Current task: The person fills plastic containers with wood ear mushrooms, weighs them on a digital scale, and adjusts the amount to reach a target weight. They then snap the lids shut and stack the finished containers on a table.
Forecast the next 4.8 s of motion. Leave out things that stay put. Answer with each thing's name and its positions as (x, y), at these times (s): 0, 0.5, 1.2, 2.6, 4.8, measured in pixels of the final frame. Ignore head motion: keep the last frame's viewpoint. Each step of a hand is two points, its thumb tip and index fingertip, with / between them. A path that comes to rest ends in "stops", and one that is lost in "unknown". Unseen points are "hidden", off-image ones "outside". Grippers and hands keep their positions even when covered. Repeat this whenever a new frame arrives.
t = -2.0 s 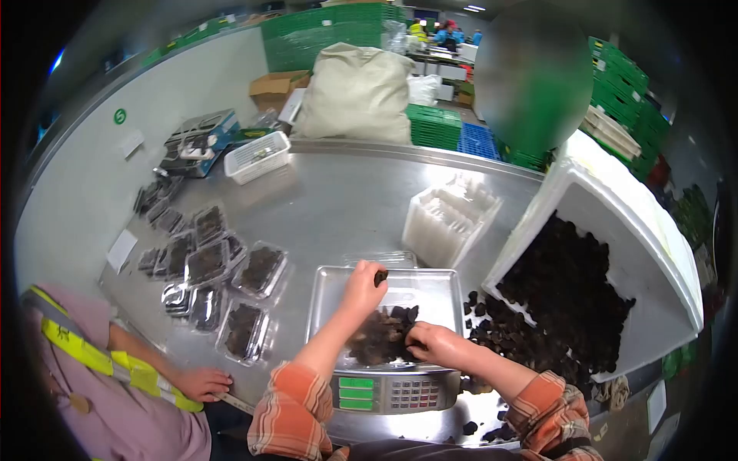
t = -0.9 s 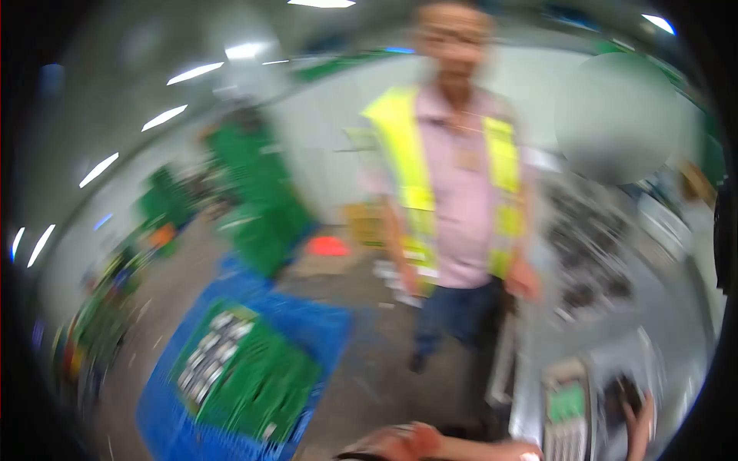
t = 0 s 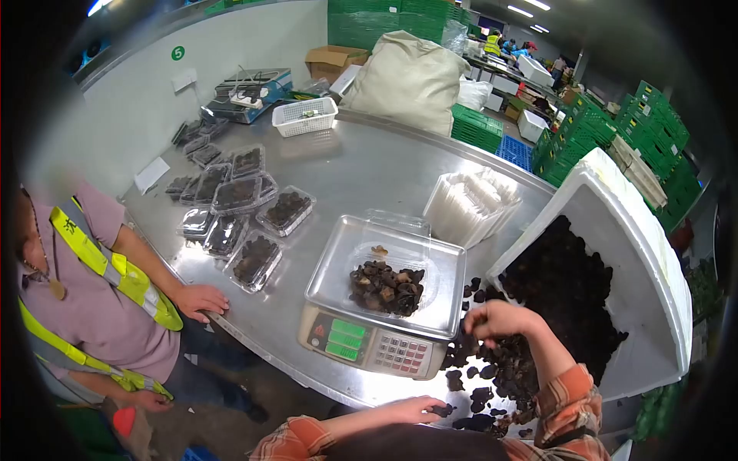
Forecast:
left hand: (438, 419)/(445, 406) (375, 315)/(381, 314) (375, 241)/(379, 237) (281, 268)/(282, 265) unknown
right hand: (477, 338)/(470, 333) (414, 287)/(406, 275) (491, 359)/(495, 355) (452, 276)/(454, 271) unknown

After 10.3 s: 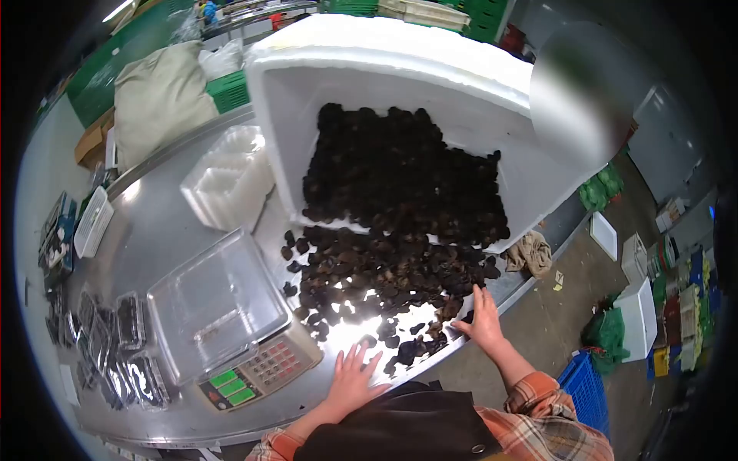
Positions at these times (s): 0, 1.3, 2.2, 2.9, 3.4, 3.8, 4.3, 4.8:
clear plastic clamshell container: (217, 313) (217, 313) (217, 313) (219, 311) (232, 320) (211, 312) (113, 360) (65, 384)
handful of wood ear mushrooms: hidden (223, 323) (205, 330) (205, 330) (204, 329) (181, 322) hidden hidden
left hand: (387, 385)/(381, 352) (200, 305)/(209, 304) (139, 340)/(145, 325) (129, 354)/(140, 342) (188, 365)/(187, 357) (177, 369)/(183, 367) (81, 366)/(84, 357) (136, 392)/(141, 383)
right hand: (452, 326)/(472, 288) (223, 356)/(205, 301) (342, 346)/(327, 318) (210, 246)/(222, 246) (245, 334)/(244, 313) (226, 328)/(219, 306) (189, 205)/(189, 192) (201, 202)/(203, 197)

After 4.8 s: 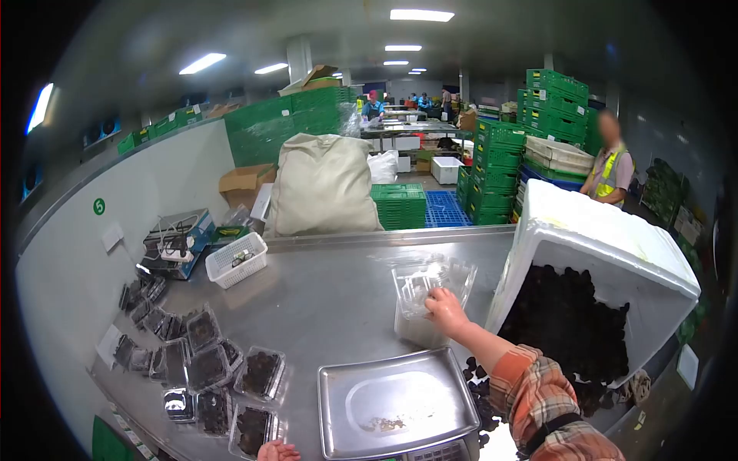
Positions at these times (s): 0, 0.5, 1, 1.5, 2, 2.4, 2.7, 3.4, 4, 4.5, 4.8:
clear plastic clamshell container: (432, 292) (402, 407) (409, 401) stops
handful of wood ear mushrooms: hidden hidden hidden (534, 409) (532, 392) (417, 417) (414, 408) (410, 414) stops
left hand: (270, 447)/(277, 441) outside outside/(522, 437) (541, 405)/(535, 397) (526, 380)/(522, 384) (411, 403)/(411, 413) (398, 395)/(384, 396) outside (439, 437)/(435, 409) (328, 376)/(322, 370) (309, 380)/(312, 377)
right hand: (428, 315)/(431, 311) outside/(437, 442) (536, 422)/(537, 405) (542, 421)/(548, 388) (527, 407)/(529, 387) (422, 435)/(414, 416) (425, 428)/(409, 398) (429, 357)/(424, 341) (447, 380)/(449, 373) (466, 364)/(466, 367) (463, 360)/(461, 363)

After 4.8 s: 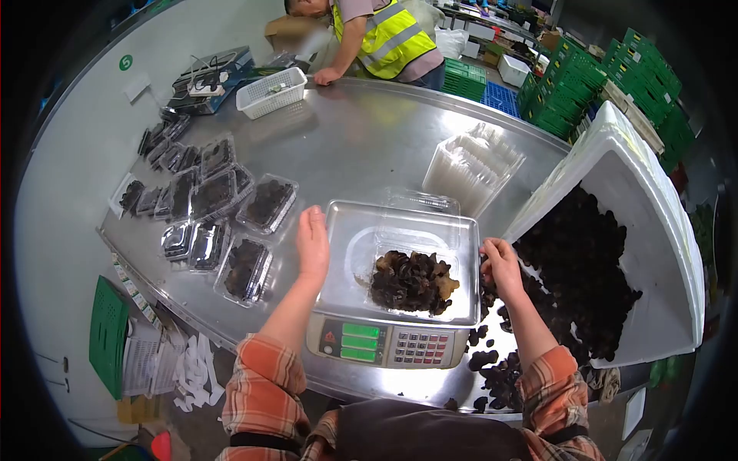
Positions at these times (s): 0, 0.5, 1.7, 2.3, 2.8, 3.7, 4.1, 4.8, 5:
clear plastic clamshell container: hidden hidden (484, 160) (401, 268) stops
left hand: (316, 209)/(321, 209) (365, 262)/(368, 251) (248, 243)/(263, 238) (389, 385)/(393, 382) (567, 300)/(569, 279) (543, 300)/(552, 284) (501, 366)/(519, 349) (516, 375)/(528, 337) (528, 364)/(539, 333)
right hand: (488, 242)/(483, 245) (478, 270)/(468, 273) (476, 185)/(482, 180) (422, 342)/(426, 324) (594, 319)/(608, 312) (563, 313)/(573, 298) (547, 379)/(550, 359) (519, 382)/(545, 349) (536, 370)/(545, 343)

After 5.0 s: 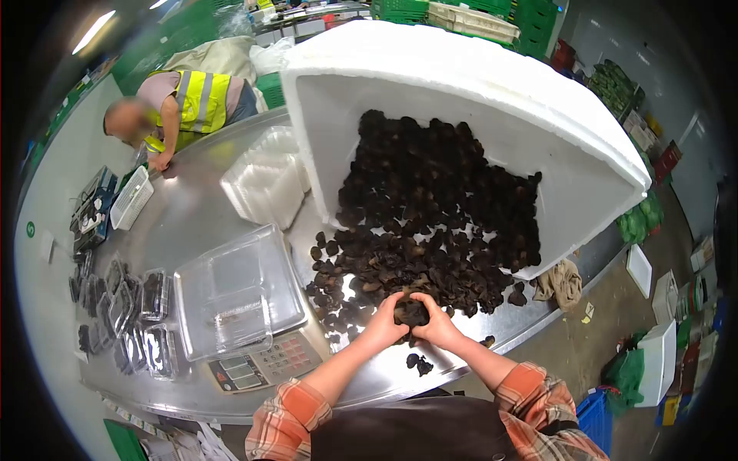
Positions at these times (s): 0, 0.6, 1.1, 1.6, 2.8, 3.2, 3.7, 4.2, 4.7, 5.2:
clear plastic clamshell container: (242, 304) (242, 304) (242, 304) (242, 304) (242, 304) (242, 304) (235, 307) (220, 318) (173, 315) (73, 305)
handful of wood ear mushrooms: (411, 312) (223, 318) (216, 322) (216, 322) (216, 322) (216, 322) (216, 322) (219, 315) (183, 310) hidden
left hand: (404, 327)/(400, 291) (231, 333)/(222, 305) (196, 342)/(182, 324) (313, 403)/(304, 395) (337, 407)/(342, 392) (174, 331)/(179, 326) (179, 283)/(201, 286) (216, 350)/(220, 345) (186, 345)/(186, 345) (113, 330)/(116, 324)
right hand: (412, 332)/(411, 297) (234, 340)/(225, 303) (349, 323)/(347, 309) (299, 303)/(301, 303) (296, 334)/(294, 320) (225, 329)/(202, 314) (267, 307)/(281, 320) (271, 308)/(275, 307) (228, 300)/(232, 298) (248, 195)/(253, 189)

